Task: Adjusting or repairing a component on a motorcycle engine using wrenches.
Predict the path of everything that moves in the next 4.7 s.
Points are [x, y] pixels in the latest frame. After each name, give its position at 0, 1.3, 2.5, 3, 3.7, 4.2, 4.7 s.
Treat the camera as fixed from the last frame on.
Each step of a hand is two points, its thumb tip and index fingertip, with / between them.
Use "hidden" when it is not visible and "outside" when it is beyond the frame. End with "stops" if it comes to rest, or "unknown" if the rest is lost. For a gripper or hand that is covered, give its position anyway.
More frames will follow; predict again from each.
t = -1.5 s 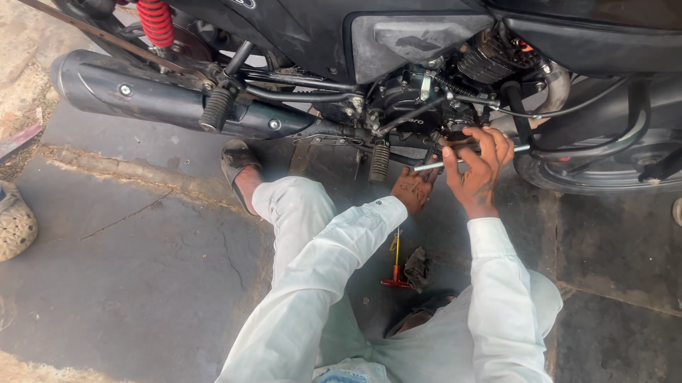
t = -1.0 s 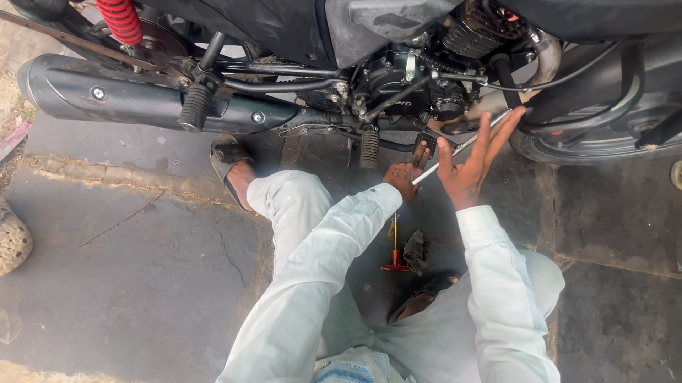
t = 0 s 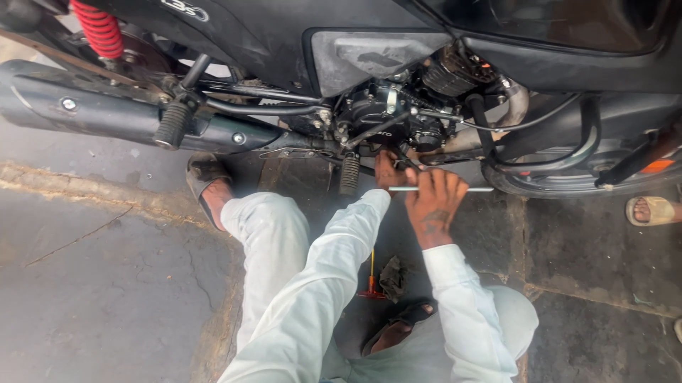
right hand: [407, 178]/[418, 179] [425, 155]/[421, 173] [415, 178]/[417, 153] [421, 160]/[411, 152] [435, 191]/[434, 184] [409, 172]/[412, 150] [434, 166]/[416, 177]

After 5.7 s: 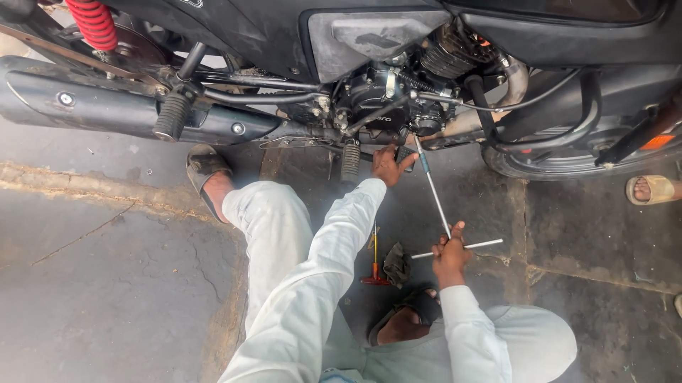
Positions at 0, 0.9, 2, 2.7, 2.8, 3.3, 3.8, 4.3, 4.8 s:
silver T-handle socket wrench: [438, 204] [387, 238] stops
left hand: [418, 158]/[399, 149] [360, 247]/[367, 220] [361, 257]/[372, 233] [370, 240]/[378, 226] [368, 237]/[371, 231] [385, 238]/[385, 238] [375, 237]/[380, 228] [374, 237]/[377, 228] [376, 242]/[385, 228]
right hand: [462, 222]/[446, 227] [405, 164]/[412, 154] [406, 150]/[414, 144] [406, 148]/[418, 144] [410, 147]/[417, 144] [425, 140]/[424, 138] [437, 151]/[433, 150] [412, 149]/[419, 150] [418, 147]/[418, 154]

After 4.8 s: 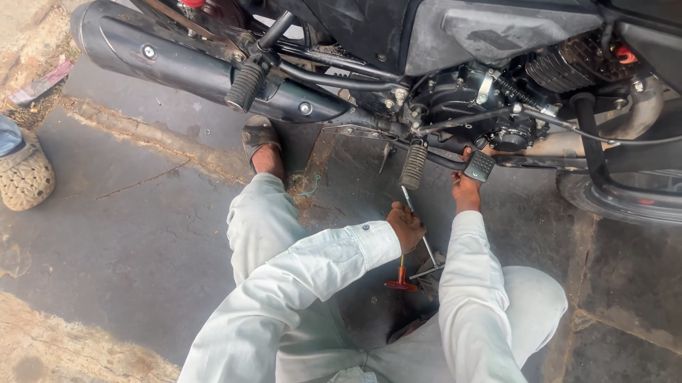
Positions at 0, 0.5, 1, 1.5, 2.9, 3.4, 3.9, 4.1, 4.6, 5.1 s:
ribbed rubber rider footpeg: [413, 166] [413, 166] [413, 166] [403, 196] [396, 158] stops
left hand: [404, 240]/[416, 227] [416, 238]/[426, 218] [461, 197]/[430, 175] [404, 182]/[380, 163] [403, 212]/[409, 185] [402, 219]/[401, 205] [434, 176]/[417, 172] [432, 158]/[424, 171] [429, 167]/[431, 165] [432, 163]/[431, 170]
right hand: [469, 151]/[467, 158] [438, 188]/[438, 190] [453, 214]/[453, 215] unknown

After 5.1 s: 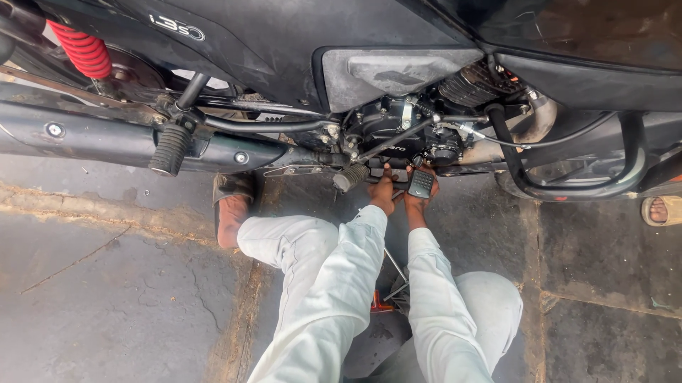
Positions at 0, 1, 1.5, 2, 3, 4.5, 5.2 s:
left hand: [389, 166]/[390, 171] [405, 170]/[400, 161] [408, 170]/[399, 155] [404, 174]/[397, 163] [375, 237]/[380, 204] [376, 242]/[384, 209] [375, 243]/[383, 208]
right hand: [406, 167]/[417, 166] [409, 163]/[414, 158] [410, 158]/[420, 156] [404, 159]/[414, 158] [427, 149]/[422, 146] [404, 156]/[414, 152] [403, 155]/[411, 149]

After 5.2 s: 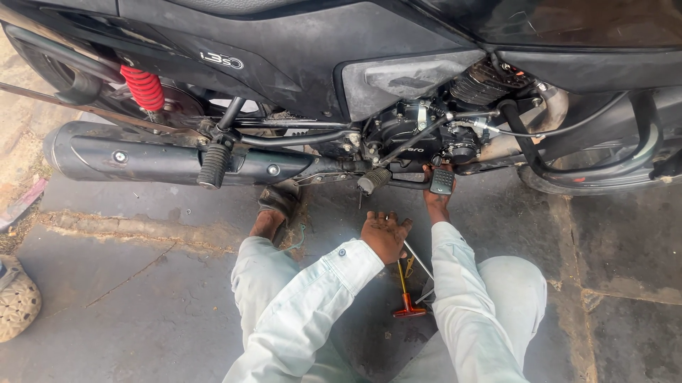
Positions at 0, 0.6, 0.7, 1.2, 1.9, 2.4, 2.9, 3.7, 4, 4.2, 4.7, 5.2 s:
silver T-handle socket wrench: [416, 256] [416, 256] [416, 256] [416, 256] [416, 256] [416, 256] [429, 249] [489, 250] [516, 248] [500, 235] [474, 203] [451, 194]
black brake pedal: [441, 181] [441, 181] [441, 181] [441, 181] [441, 181] [441, 181] [441, 181] [439, 184] [429, 183] stops
left hand: [404, 256]/[409, 221] [404, 258]/[409, 224] [404, 257]/[410, 224] [407, 257]/[412, 222] [412, 254]/[418, 221] [411, 257]/[420, 228] [388, 272]/[393, 244] [420, 232]/[433, 191] [423, 226]/[433, 183] [420, 228]/[431, 186] [422, 233]/[432, 186] [422, 234]/[430, 184]
right hand: [425, 168]/[433, 162] [422, 165]/[431, 164] [422, 167]/[429, 167] [424, 164]/[432, 167] [419, 231]/[426, 234] [416, 287]/[422, 282] [411, 267]/[417, 264] [464, 233]/[481, 237] [528, 230]/[529, 244] [524, 234]/[524, 238] [481, 204]/[481, 192] [459, 197]/[459, 185]

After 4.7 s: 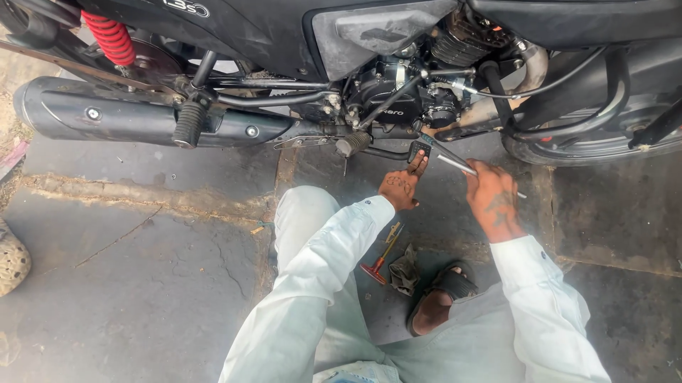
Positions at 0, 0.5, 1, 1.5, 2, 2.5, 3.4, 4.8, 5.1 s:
silver T-handle socket wrench: [456, 161] [436, 153] [443, 135] [454, 141] [454, 151] [442, 142] [453, 144] [438, 152] [443, 157]
left hand: [413, 204]/[423, 156] [413, 204]/[422, 154] [416, 204]/[425, 155] [437, 176]/[438, 134] [443, 145]/[447, 134] [442, 146]/[444, 134] [438, 141]/[439, 133] [434, 161]/[422, 152] [439, 158]/[419, 133]
right hand: [469, 171]/[470, 160] [449, 165]/[449, 153] [436, 140]/[447, 134] [442, 137]/[453, 137] [454, 133]/[469, 114] [467, 149]/[461, 140] [454, 152]/[457, 133] [425, 151]/[468, 113] [433, 154]/[444, 139]

